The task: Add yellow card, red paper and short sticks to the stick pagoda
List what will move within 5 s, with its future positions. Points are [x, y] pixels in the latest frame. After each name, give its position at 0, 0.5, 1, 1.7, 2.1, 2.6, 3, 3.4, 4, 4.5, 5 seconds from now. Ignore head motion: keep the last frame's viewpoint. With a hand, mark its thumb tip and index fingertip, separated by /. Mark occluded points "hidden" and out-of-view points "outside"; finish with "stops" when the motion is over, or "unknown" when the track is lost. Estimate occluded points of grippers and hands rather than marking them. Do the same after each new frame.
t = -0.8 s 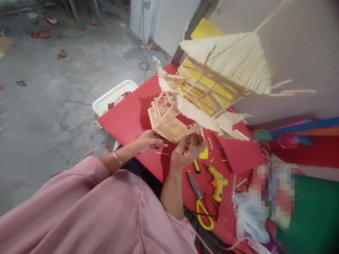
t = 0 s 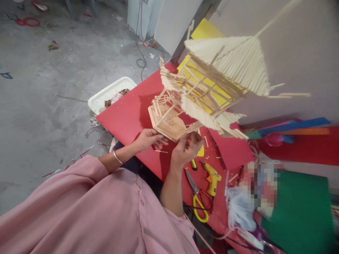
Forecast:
wooden stick pagoda: [204, 90] [203, 87] [207, 83] [220, 90] [202, 99] stops
short wooden stick: [162, 151] [162, 151] [162, 151] [162, 151] [162, 151] [162, 151] [159, 142] [159, 140] stops
left hand: [168, 136]/[166, 139] [166, 133]/[164, 134] [164, 132]/[162, 132] [161, 138]/[164, 127] [158, 144]/[159, 135] [157, 148]/[155, 150] [156, 141]/[155, 141] [158, 141]/[160, 143] [158, 137]/[162, 138] [159, 137]/[161, 137] [162, 140]/[160, 141]
right hand: [185, 135]/[186, 130] [189, 131]/[189, 126] [196, 124]/[194, 119] [188, 131]/[186, 127] [175, 134]/[171, 136] [182, 149]/[181, 145] [164, 145]/[163, 142] [166, 144]/[164, 139] [161, 145]/[159, 138] [160, 145]/[159, 137] [170, 153]/[165, 165]

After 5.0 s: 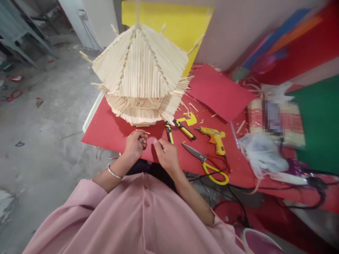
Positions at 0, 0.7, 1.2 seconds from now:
short wooden stick: [142, 131] [154, 132] [156, 133]
left hand: [145, 131]/[143, 133] [159, 130]/[155, 134] [161, 136]/[158, 135]
right hand: [155, 139]/[158, 151] [179, 121]/[177, 124] unknown

